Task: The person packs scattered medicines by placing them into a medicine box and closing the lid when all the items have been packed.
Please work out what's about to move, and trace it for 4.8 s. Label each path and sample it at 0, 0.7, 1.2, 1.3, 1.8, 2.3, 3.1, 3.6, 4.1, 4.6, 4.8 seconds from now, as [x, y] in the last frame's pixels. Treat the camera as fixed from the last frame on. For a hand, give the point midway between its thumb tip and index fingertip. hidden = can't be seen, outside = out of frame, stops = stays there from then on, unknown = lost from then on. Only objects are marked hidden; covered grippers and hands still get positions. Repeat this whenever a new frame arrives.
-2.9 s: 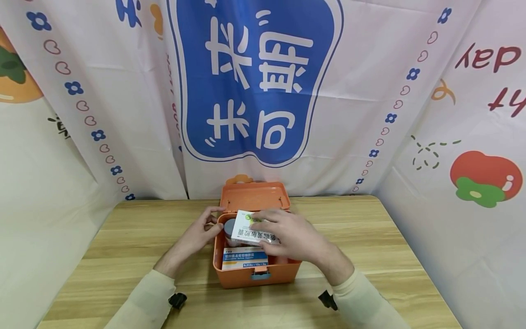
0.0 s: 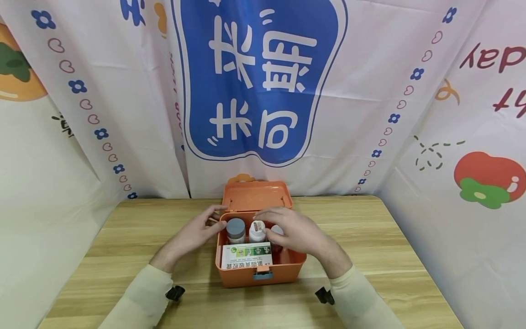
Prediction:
left hand: [221, 215] [215, 208] [212, 203] [212, 202] [213, 202] [217, 202] [217, 198] [216, 195] stops
right hand: [252, 225] [267, 204] [277, 196] [278, 196] [280, 198] [279, 198] [279, 195] [281, 193] [284, 189] stops

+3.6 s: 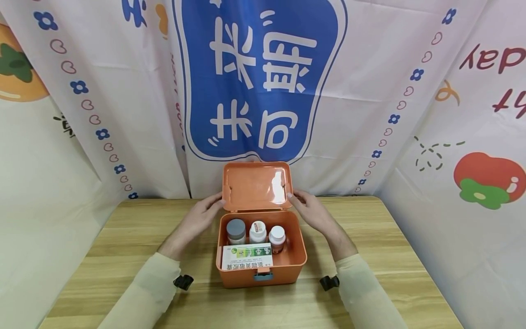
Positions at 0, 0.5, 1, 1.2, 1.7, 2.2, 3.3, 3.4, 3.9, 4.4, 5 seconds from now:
left hand: [217, 195] [215, 193] [215, 193] [214, 193] [212, 191] [211, 191] [211, 197] [211, 198] [216, 203] stops
right hand: [281, 193] [284, 189] [286, 188] [287, 188] [289, 187] [292, 187] [291, 195] [291, 196] [288, 202] [285, 203] [286, 205]

